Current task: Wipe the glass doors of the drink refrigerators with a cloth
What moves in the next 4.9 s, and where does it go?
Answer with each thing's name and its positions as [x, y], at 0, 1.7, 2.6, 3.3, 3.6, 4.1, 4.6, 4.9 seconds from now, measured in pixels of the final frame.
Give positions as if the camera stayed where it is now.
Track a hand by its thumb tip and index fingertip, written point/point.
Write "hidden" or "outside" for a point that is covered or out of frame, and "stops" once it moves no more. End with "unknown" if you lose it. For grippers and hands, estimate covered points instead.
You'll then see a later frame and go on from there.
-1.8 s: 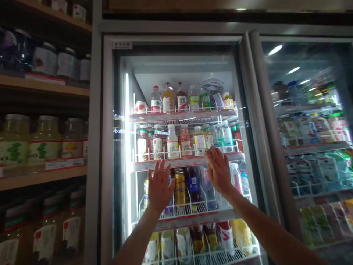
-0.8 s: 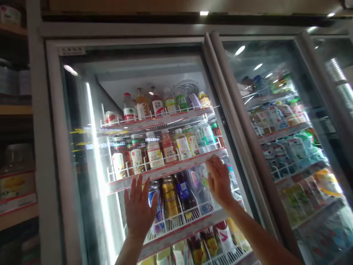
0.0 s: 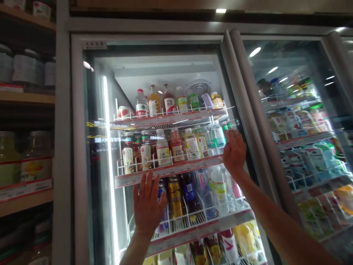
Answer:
crumpled beige cloth: [233, 136] hidden [228, 116] [130, 134] [187, 135] [173, 140] [143, 151] [172, 157]
right hand: [223, 148]/[226, 132] [209, 181]/[203, 160] [241, 140]/[248, 124] [219, 138]/[219, 123] [217, 145]/[216, 131] stops

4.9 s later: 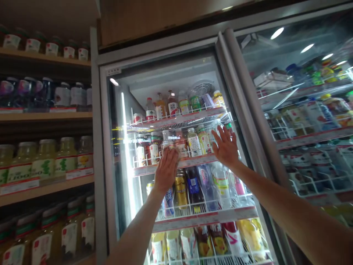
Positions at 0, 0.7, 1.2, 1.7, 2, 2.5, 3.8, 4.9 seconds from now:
crumpled beige cloth: [171, 152] [147, 157] [168, 137] [148, 125] [171, 127] [135, 137] [169, 158] [137, 159]
left hand: [170, 161]/[171, 150] [154, 167]/[153, 156] [166, 146]/[168, 137] [157, 131]/[157, 122] [169, 134]/[172, 127] [153, 140]/[153, 130] [167, 168]/[173, 158] [149, 166]/[149, 155]

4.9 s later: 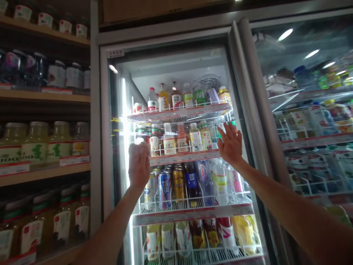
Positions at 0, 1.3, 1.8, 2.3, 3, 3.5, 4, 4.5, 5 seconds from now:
crumpled beige cloth: [138, 150] [178, 116] [154, 113] [155, 127] [156, 147] [133, 155] [157, 164] [162, 173] [139, 151]
left hand: [150, 158]/[150, 147] [177, 124]/[180, 115] [161, 121]/[163, 113] unknown

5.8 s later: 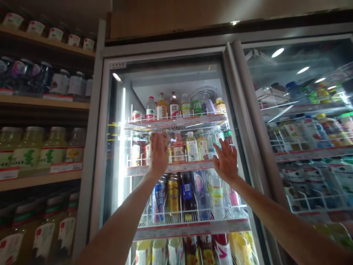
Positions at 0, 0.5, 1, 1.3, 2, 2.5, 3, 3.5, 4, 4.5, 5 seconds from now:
crumpled beige cloth: [159, 139] [178, 127] [202, 115] [216, 107] [189, 126] [233, 128] [214, 142] [201, 163] [212, 154] [213, 156] [194, 171]
left hand: [167, 148]/[164, 134] [154, 144]/[142, 134] [143, 145]/[140, 137] [152, 147]/[148, 138] [152, 149]/[148, 139] [153, 157]/[147, 145] [153, 159]/[147, 147] unknown
right hand: [213, 156]/[211, 144] [171, 142]/[169, 131] unknown

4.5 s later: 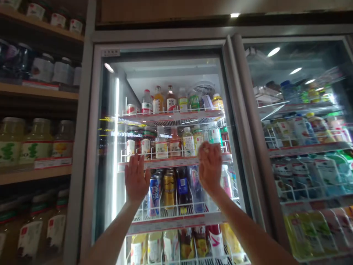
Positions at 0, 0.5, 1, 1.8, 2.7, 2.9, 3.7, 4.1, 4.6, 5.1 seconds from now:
crumpled beige cloth: [209, 150] [190, 165] [236, 161] [195, 168] [202, 135] [198, 124] [167, 115] [145, 110] [117, 193] [163, 174]
left hand: [148, 170]/[143, 156] [147, 170]/[142, 156] [149, 172]/[143, 158] [149, 179]/[144, 164] [143, 194]/[142, 180] [140, 195]/[141, 181] [131, 175]/[127, 161] [125, 183]/[125, 168] [93, 230]/[100, 212] [119, 244]/[117, 224]
right hand: [199, 166]/[197, 152] [199, 176]/[192, 163] [217, 173]/[217, 159] [199, 182]/[194, 168] [195, 147]/[190, 135] [204, 130]/[200, 119] [167, 123]/[161, 114] [138, 123]/[138, 114] [127, 199]/[108, 193] [161, 205]/[150, 191]

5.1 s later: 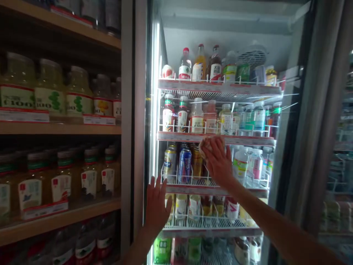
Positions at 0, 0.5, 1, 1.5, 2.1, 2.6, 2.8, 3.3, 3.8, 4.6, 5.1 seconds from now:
crumpled beige cloth: [210, 146] [233, 189] [277, 181] [271, 165] [243, 157] [222, 183] [223, 148] [202, 180] [190, 147] [153, 164] [195, 156]
left hand: [168, 197]/[168, 182] [207, 206]/[213, 189] [221, 215]/[229, 196] [223, 208]/[228, 191] [207, 201]/[209, 184] [195, 201]/[196, 183] [188, 200]/[189, 182] [174, 198]/[176, 180] [155, 197]/[157, 180] [137, 202]/[134, 184] [169, 189]/[166, 173]
right hand: [206, 173]/[199, 160] [235, 188]/[227, 176] [272, 193]/[271, 181] [265, 188]/[265, 174] [242, 180]/[236, 166] [227, 184]/[217, 173] [222, 176]/[214, 163] [206, 182]/[195, 171] [190, 172]/[180, 158] [158, 173]/[144, 165] [197, 175]/[188, 163]

